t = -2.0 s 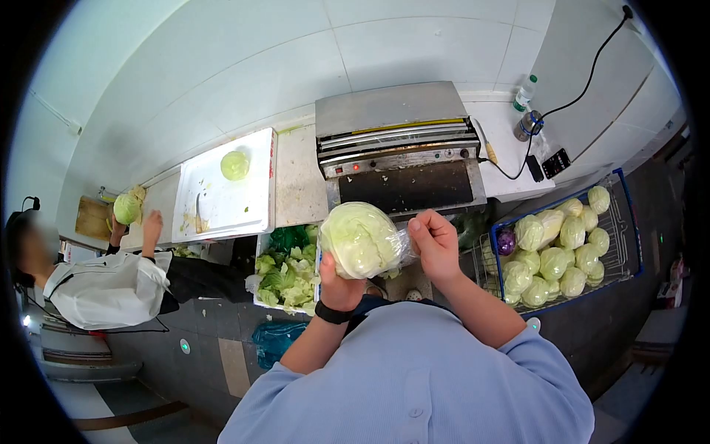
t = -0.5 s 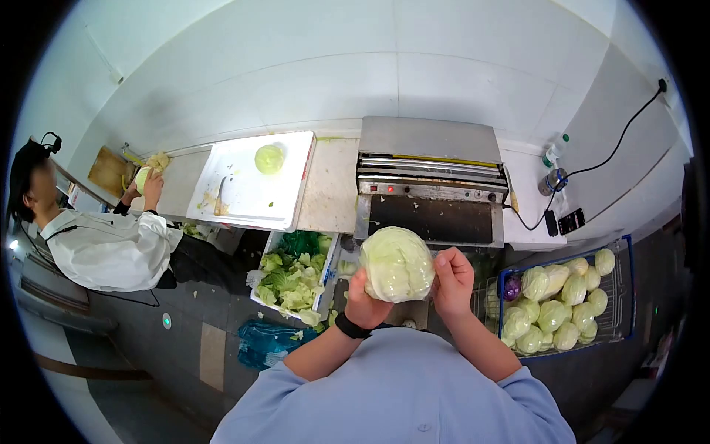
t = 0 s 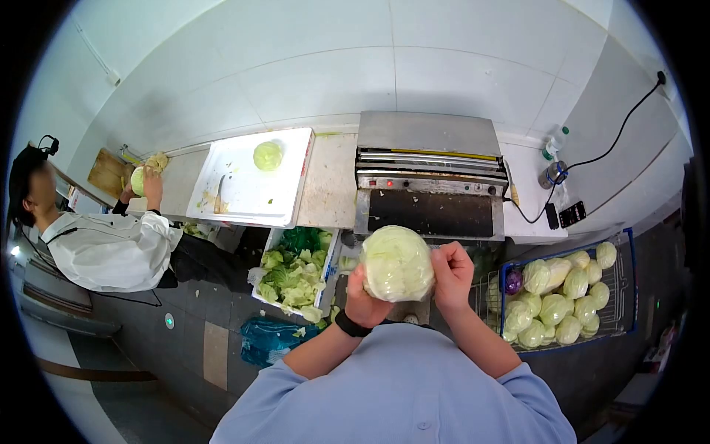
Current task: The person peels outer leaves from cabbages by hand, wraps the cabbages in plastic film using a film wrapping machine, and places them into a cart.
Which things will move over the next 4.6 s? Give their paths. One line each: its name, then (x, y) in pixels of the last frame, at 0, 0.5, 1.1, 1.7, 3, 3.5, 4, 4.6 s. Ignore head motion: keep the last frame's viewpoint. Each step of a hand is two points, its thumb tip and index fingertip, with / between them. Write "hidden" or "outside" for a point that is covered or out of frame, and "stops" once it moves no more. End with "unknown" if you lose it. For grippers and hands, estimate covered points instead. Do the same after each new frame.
pale green wrapped cabbage: (396, 263) (397, 250) (401, 250) (396, 223) (390, 230) (432, 250) (529, 285) (614, 314)
left hand: (355, 262)/(395, 244) (364, 260)/(391, 233) (390, 264)/(385, 227) (365, 196)/(391, 185) (371, 197)/(399, 209) (427, 215)/(447, 236) (538, 252)/(537, 267) (525, 267)/(520, 273)
right hand: (435, 251)/(436, 261) (469, 270)/(468, 242) (434, 247)/(427, 222) (427, 201)/(411, 186) (418, 210)/(409, 203) (424, 272)/(464, 227) (532, 300)/(557, 272) (613, 308)/(619, 325)

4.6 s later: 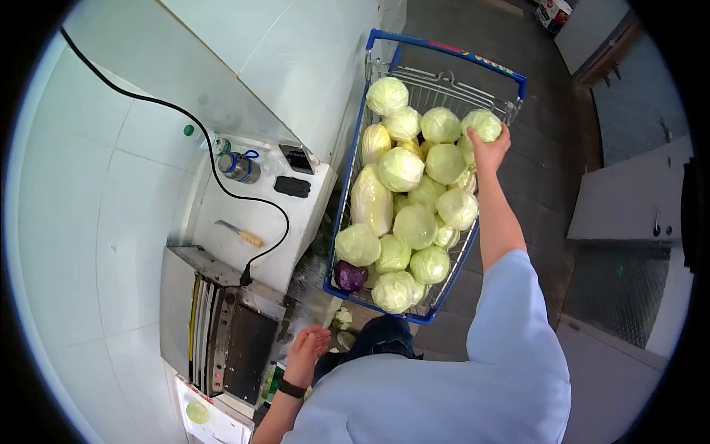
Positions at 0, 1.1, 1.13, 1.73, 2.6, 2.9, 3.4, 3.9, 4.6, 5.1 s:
pale green cabbage: (197, 412) (197, 412) (197, 412) (197, 412) (193, 413) (201, 435) outside outside outside outside
left hand: (311, 333)/(320, 328) (321, 332)/(329, 327) (318, 331)/(328, 327) (211, 433)/(217, 418) (195, 414)/(188, 416) outside/(194, 435) outside outside outside outside/(185, 440)
right hand: (469, 130)/(503, 124) (405, 158)/(411, 133) (388, 177)/(392, 153) (260, 404)/(245, 394) (257, 442)/(252, 436) outside/(229, 441) outside outside outside outside

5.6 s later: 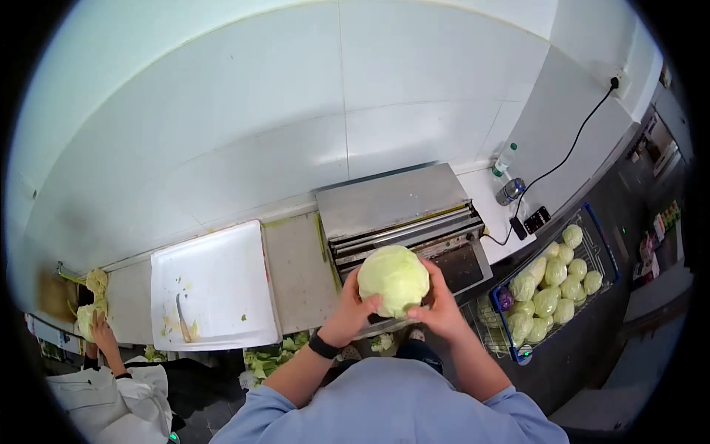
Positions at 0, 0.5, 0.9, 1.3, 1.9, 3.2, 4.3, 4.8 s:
pale green cabbage: (393, 281) (451, 218) (435, 197) (416, 180) (416, 194) stops
left hand: (386, 297)/(372, 264) (416, 229)/(410, 213) (412, 190)/(402, 200) (415, 195)/(389, 173) (411, 216)/(397, 182) (411, 205)/(396, 187) (384, 250)/(382, 250) (381, 250)/(381, 248)
right hand: (407, 311)/(422, 254) (458, 254)/(452, 198) (446, 187)/(432, 191) (426, 186)/(417, 167) (430, 210)/(419, 175) (431, 209)/(418, 173) (479, 221)/(477, 217) (473, 218)/(472, 216)

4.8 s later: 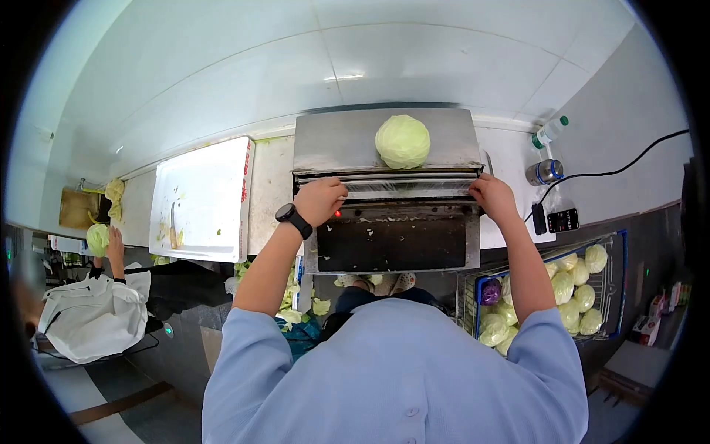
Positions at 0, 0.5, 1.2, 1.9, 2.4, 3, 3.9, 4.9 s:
clear plastic film sheet: (408, 186) (409, 186) (410, 188) (407, 188) (410, 186) (408, 190) (408, 232) (396, 122)
left hand: (340, 199)/(340, 197) (340, 198)/(340, 197) (340, 199)/(344, 199) (339, 194)/(340, 192) (347, 187)/(347, 180) (344, 196)/(343, 194) (324, 264)/(322, 260) (333, 82)/(329, 85)
right hand: (474, 191)/(475, 189) (476, 193)/(476, 190) (476, 192)/(475, 190) (475, 196)/(472, 191) (474, 186)/(476, 181) (475, 190)/(476, 188) (506, 251)/(509, 247) (454, 84)/(457, 88)

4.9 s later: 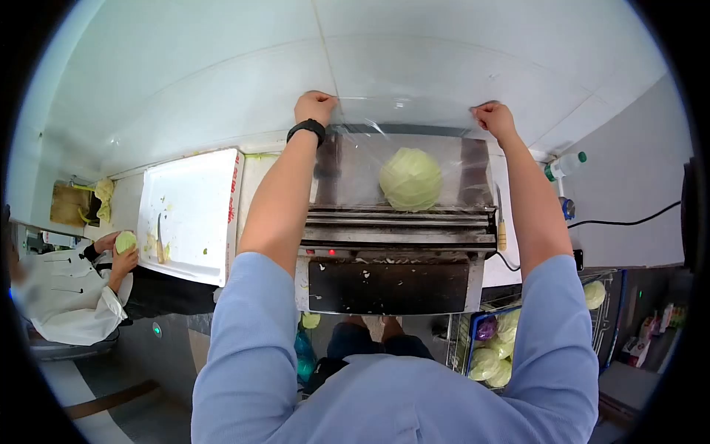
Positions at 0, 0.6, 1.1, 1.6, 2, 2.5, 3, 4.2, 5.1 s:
pale green cabbage: (410, 180) (410, 180) (416, 180) (413, 179) (412, 180) (410, 175) (416, 258) (409, 287) (408, 396)
clear plastic film sheet: (404, 150) (406, 166) (426, 176) (415, 185) (416, 186) (412, 183) (431, 262) (409, 277) (392, 403)
left hand: (335, 99)/(331, 102) (336, 122)/(337, 121) (413, 157)/(414, 148) (401, 147)/(391, 145) (402, 158)/(387, 145) (415, 212)/(394, 150) (417, 304)/(401, 231) (387, 319)/(381, 278) (366, 394)/(362, 393)
right hand: (472, 110)/(474, 115) (461, 134)/(468, 136) (450, 136)/(445, 123) (435, 148)/(436, 153) (441, 152)/(448, 151) (414, 214)/(426, 147) (422, 299)/(450, 237) (403, 328)/(431, 272) (406, 432)/(424, 384)

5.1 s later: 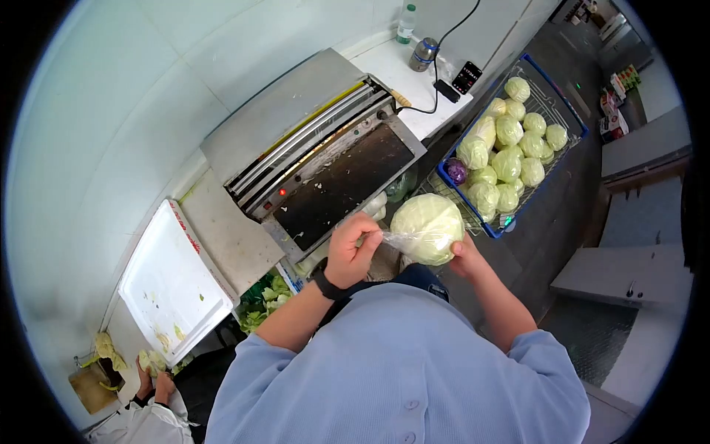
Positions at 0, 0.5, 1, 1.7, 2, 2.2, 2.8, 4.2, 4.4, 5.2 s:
pale green cabbage: (427, 229) (487, 287) (518, 313) (512, 314) (511, 307) (495, 307) (479, 309) (513, 318) (528, 332) (430, 329)
clear plastic film sheet: (414, 233) (483, 287) (516, 313) (512, 314) (511, 307) (495, 307) (502, 301) (513, 318) (528, 332) (430, 329)
left hand: (380, 234)/(376, 236) (456, 266)/(458, 267) (510, 317)/(508, 285) (511, 318)/(503, 286) (512, 327)/(505, 281) (497, 322)/(475, 277) (456, 330)/(450, 284) (503, 357)/(481, 291) (519, 367)/(518, 326) (376, 314)/(405, 287)
right hand: (453, 246)/(431, 214) (515, 310)/(482, 265) (521, 340)/(515, 275) (514, 340)/(516, 280) (511, 329)/(511, 273) (518, 322)/(511, 269) (536, 280)/(527, 290) (550, 287)/(524, 278) (550, 285)/(529, 288) (462, 309)/(431, 285)

